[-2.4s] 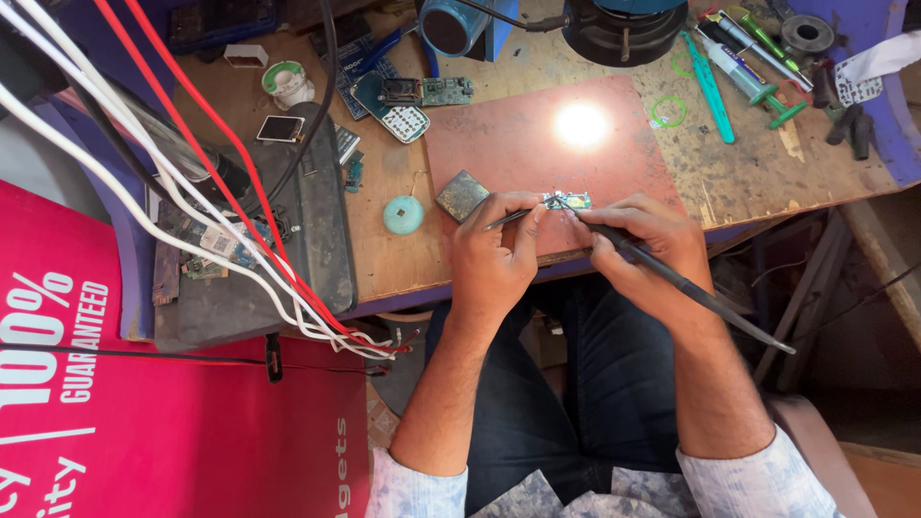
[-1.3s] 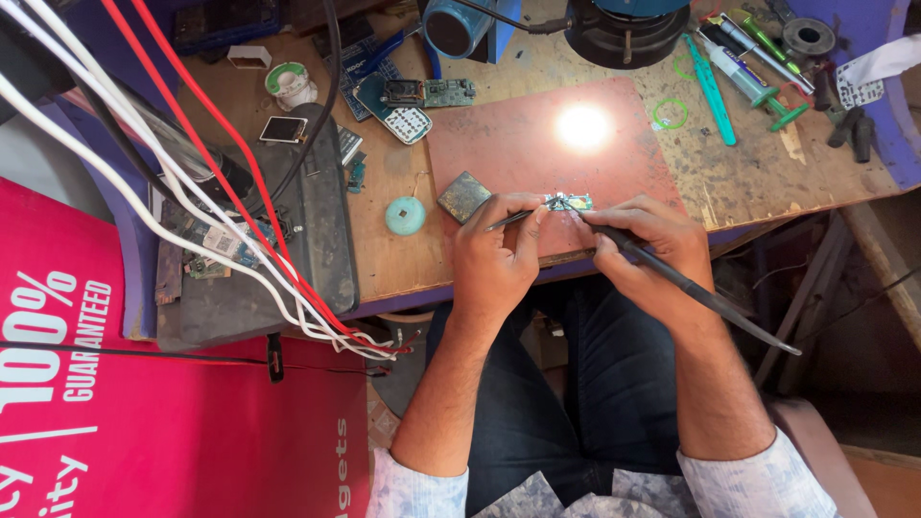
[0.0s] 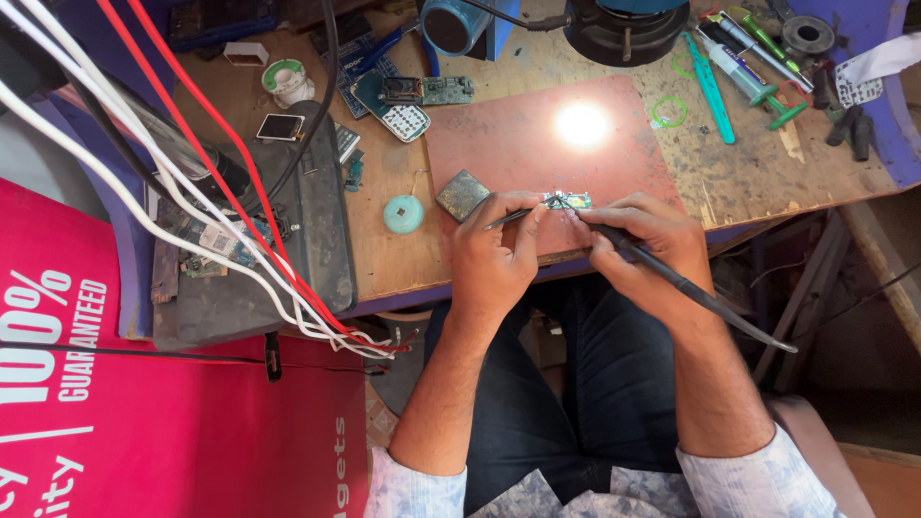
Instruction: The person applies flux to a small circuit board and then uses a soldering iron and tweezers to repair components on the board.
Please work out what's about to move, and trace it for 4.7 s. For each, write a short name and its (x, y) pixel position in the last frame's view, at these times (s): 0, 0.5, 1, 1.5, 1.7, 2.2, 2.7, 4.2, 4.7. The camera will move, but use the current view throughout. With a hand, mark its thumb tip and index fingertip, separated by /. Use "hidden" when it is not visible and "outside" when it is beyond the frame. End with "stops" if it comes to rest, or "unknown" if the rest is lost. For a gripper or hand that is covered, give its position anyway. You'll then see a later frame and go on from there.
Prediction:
black soldering iron: (649, 262) (653, 262) (646, 262) (648, 263) (647, 263) (651, 260) (650, 261) (644, 262) (629, 238)
metal tweezers: (520, 213) (520, 213) (519, 212) (520, 213) (519, 212) (519, 213) (518, 212) (517, 213) (488, 207)
left hand: (539, 207)/(533, 201) (539, 208)/(533, 202) (539, 207)/(533, 201) (540, 208)/(534, 201) (539, 207)/(533, 200) (538, 207)/(533, 200) (537, 207)/(532, 200) (538, 207)/(532, 201) (513, 201)/(501, 192)
right hand: (600, 239)/(589, 210) (601, 238)/(591, 211) (600, 239)/(588, 211) (600, 240)/(588, 211) (600, 239)/(589, 211) (603, 237)/(591, 210) (601, 238)/(590, 210) (598, 238)/(586, 209) (598, 208)/(594, 183)

